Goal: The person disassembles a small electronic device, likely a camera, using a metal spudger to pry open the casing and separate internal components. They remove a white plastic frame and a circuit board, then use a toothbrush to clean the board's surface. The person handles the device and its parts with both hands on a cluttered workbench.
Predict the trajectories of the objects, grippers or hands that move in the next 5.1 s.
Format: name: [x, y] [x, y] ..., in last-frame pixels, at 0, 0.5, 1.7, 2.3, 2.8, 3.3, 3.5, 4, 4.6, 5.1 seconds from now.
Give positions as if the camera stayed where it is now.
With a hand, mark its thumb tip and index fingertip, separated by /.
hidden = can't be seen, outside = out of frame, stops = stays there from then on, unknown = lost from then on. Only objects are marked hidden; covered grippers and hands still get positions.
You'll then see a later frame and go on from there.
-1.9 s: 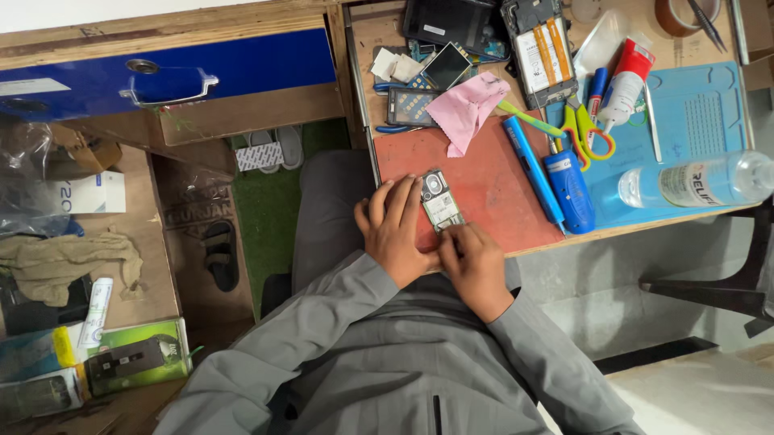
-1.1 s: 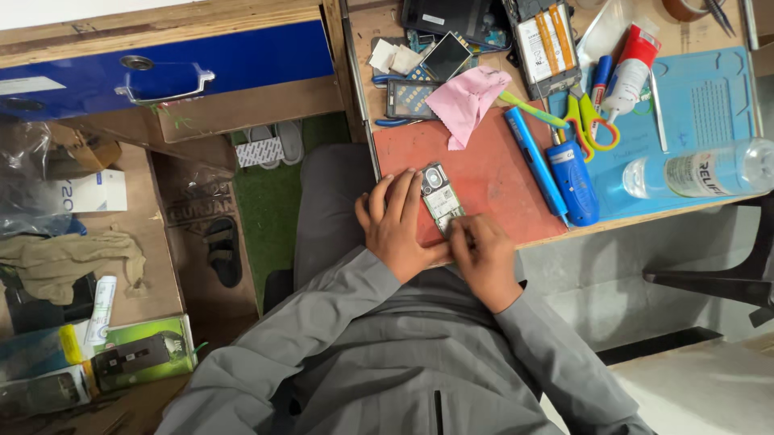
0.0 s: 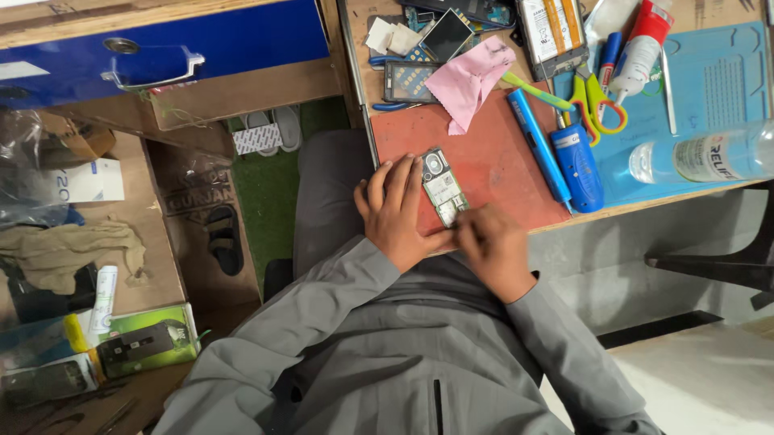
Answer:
clear plastic spray bottle: [710, 157] [710, 157] [735, 162] [537, 310] [537, 300] [556, 276] [656, 231] [666, 167] stops
left hand: [455, 233]/[417, 162] [454, 236]/[416, 162] [452, 240]/[420, 171] [453, 235]/[416, 164] [451, 235]/[412, 161] [452, 232]/[414, 161] [451, 230]/[418, 163] [449, 229]/[436, 179] [449, 230]/[444, 195] [450, 230]/[448, 198]
right hand: [463, 222]/[464, 218] [461, 223]/[460, 215] [692, 166]/outside [506, 307]/[520, 245] [509, 291]/[539, 237] [537, 274]/[622, 239] [663, 224]/[704, 205] [680, 152]/[685, 142] [711, 169]/[692, 160] [473, 186]/[476, 169]

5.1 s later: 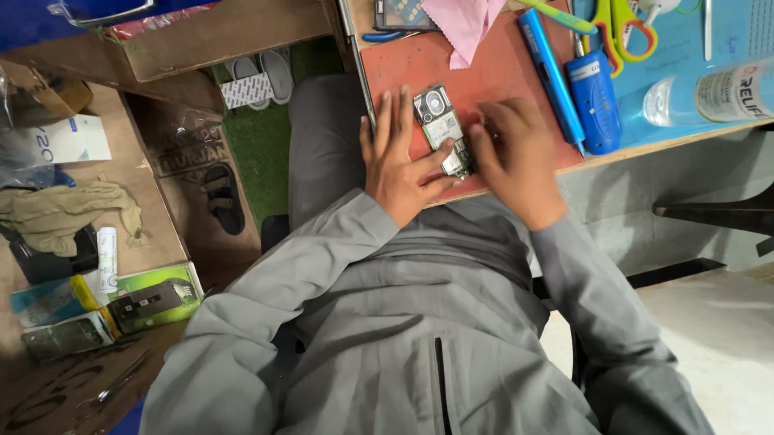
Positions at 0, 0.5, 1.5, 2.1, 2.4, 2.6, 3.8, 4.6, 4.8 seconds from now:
phone circuit board with screen and speaker: [443, 130] [445, 130] [483, 144] [502, 166] [527, 194] [534, 198] [499, 181] [502, 186] [492, 164]
left hand: [453, 183]/[451, 146] [452, 185]/[449, 147] [452, 156]/[443, 119] [485, 211]/[470, 177] [498, 223]/[496, 209] [492, 223]/[503, 218] [489, 194]/[482, 139] [491, 214]/[471, 116] [478, 189]/[469, 129]
right hand: [479, 131]/[483, 111] [457, 136]/[462, 120] [500, 185]/[522, 171] [498, 187]/[510, 171] [514, 188]/[536, 166] [518, 183]/[547, 162] [511, 183]/[514, 159] [530, 177]/[531, 166] [500, 186]/[544, 130]

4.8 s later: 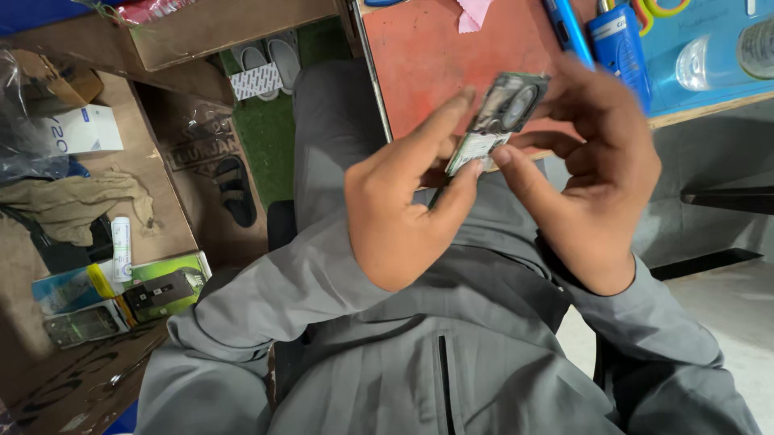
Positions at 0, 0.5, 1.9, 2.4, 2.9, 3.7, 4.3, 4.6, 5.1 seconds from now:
phone circuit board with screen and speaker: [493, 130] [514, 126] [449, 103] [475, 133] [491, 148] [490, 137] [446, 122] stops
small metal scalpel blade: [488, 111] [488, 111] [486, 107] [494, 123] [511, 159] hidden hidden hidden [466, 106]
left hand: [478, 158]/[466, 90] [463, 173]/[492, 130] [441, 121]/[428, 94] [464, 152]/[453, 116] [475, 171]/[462, 153] [471, 159]/[470, 130] [436, 127]/[445, 107] [439, 132]/[447, 109] [441, 120]/[442, 103]
right hand: [503, 157]/[552, 92] [522, 151]/[560, 100] [493, 124]/[502, 120] [538, 84]/[550, 84] [535, 167]/[552, 148] [536, 147]/[545, 140] [477, 109]/[480, 102] [482, 104]/[479, 106] [477, 103]/[477, 108]

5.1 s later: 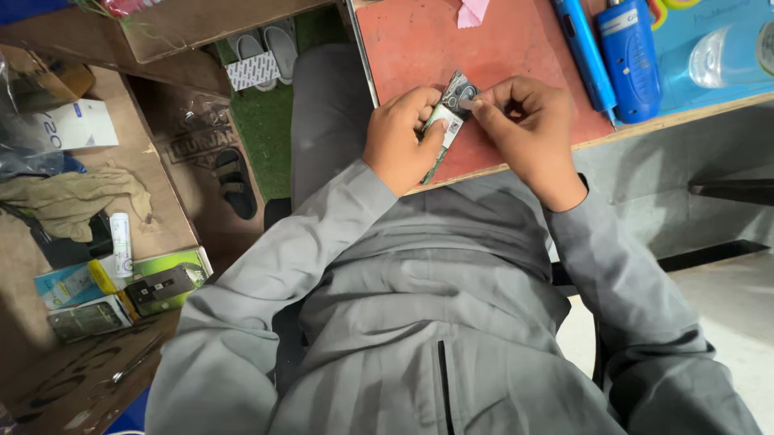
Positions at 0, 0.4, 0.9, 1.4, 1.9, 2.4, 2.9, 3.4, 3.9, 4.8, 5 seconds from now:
phone circuit board with screen and speaker: [446, 121] [449, 125] [464, 131] [468, 124] [471, 118] [468, 120] [474, 130] [471, 130] [472, 130] [467, 128] [473, 124]
small metal scalpel blade: [468, 105] [472, 115] [469, 121] [470, 119] [474, 118] [477, 113] [514, 87] [485, 105] [484, 101] [506, 71] [502, 72]
left hand: [442, 119]/[443, 100] [446, 116]/[441, 97] [459, 122]/[446, 103] [472, 129]/[455, 104] [476, 128]/[461, 100] [470, 123]/[456, 100] [471, 126]/[456, 99] [471, 125]/[456, 100] [472, 125]/[458, 100] [461, 127]/[455, 103] [464, 124]/[461, 99]
right hand: [480, 101]/[480, 106] [485, 107]/[484, 109] [485, 114]/[481, 116] [480, 120]/[478, 126] [478, 122]/[476, 129] [481, 120]/[472, 123] [524, 92]/[520, 95] [493, 105]/[495, 101] [491, 101]/[492, 104] [511, 103]/[505, 74] [487, 118]/[477, 97]

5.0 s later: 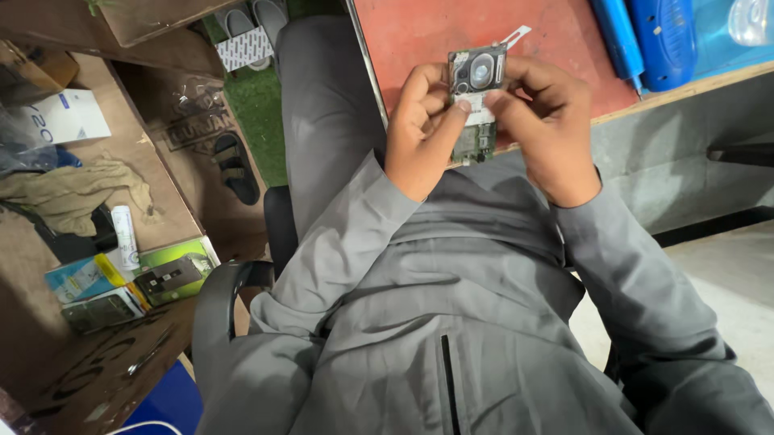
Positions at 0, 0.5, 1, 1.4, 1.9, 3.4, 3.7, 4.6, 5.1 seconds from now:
phone circuit board with screen and speaker: [475, 104] [477, 101] [474, 100] [474, 98] [477, 104] [497, 110] [494, 109] [421, 121] [414, 116]
small metal scalpel blade: [514, 39] [514, 39] [514, 39] [514, 39] [514, 39] [514, 39] [514, 39] [514, 39] [485, 55]
left hand: [465, 103]/[461, 75] [463, 104]/[460, 79] [463, 104]/[457, 79] [460, 103]/[455, 79] [464, 108]/[463, 88] [469, 120]/[475, 101] [468, 122]/[472, 101] [396, 143]/[412, 98] [385, 140]/[404, 90]
right hand: [491, 97]/[480, 72] [481, 98]/[481, 85] [478, 103]/[479, 84] [476, 100]/[479, 86] [479, 99]/[486, 92] [525, 88]/[538, 98] [529, 91]/[543, 98] [538, 72]/[547, 56] [511, 52]/[510, 41]

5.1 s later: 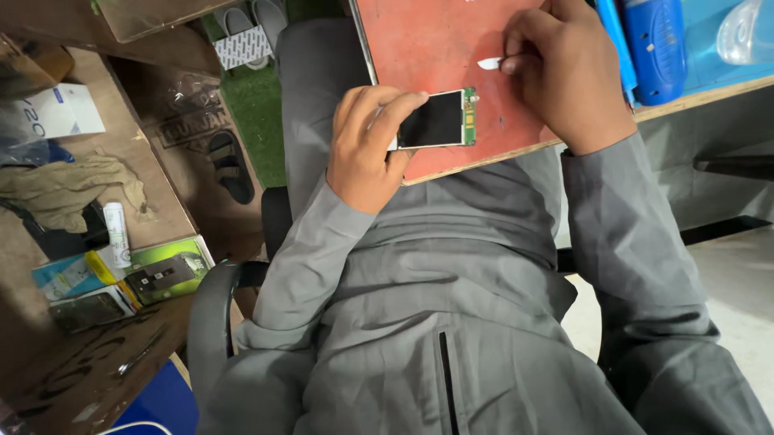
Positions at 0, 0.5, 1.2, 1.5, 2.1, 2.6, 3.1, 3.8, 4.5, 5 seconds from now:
phone circuit board with screen and speaker: [426, 120] [440, 132] [449, 144] [458, 155] [457, 182] [461, 189] [456, 161] [442, 147] [435, 121] [425, 115]
small metal scalpel blade: [496, 63] [532, 70] [516, 149] [517, 158] [507, 181] [506, 188] [508, 155] [502, 166] hidden hidden
left hand: [396, 142]/[418, 94] [416, 152]/[442, 105] [452, 174]/[459, 115] [449, 177]/[468, 129] [459, 207]/[474, 165] [454, 208]/[472, 172] [454, 185]/[460, 143] [457, 184]/[451, 120] [448, 150]/[448, 99] [439, 146]/[444, 94]
right hand: [519, 62]/[519, 51] [547, 90]/[561, 76] [542, 152]/[538, 142] [552, 173]/[535, 151] [526, 181]/[517, 170] [524, 186]/[514, 183] [526, 163]/[532, 149] [529, 162]/[523, 156] [493, 143]/[492, 130] [483, 149]/[474, 131]

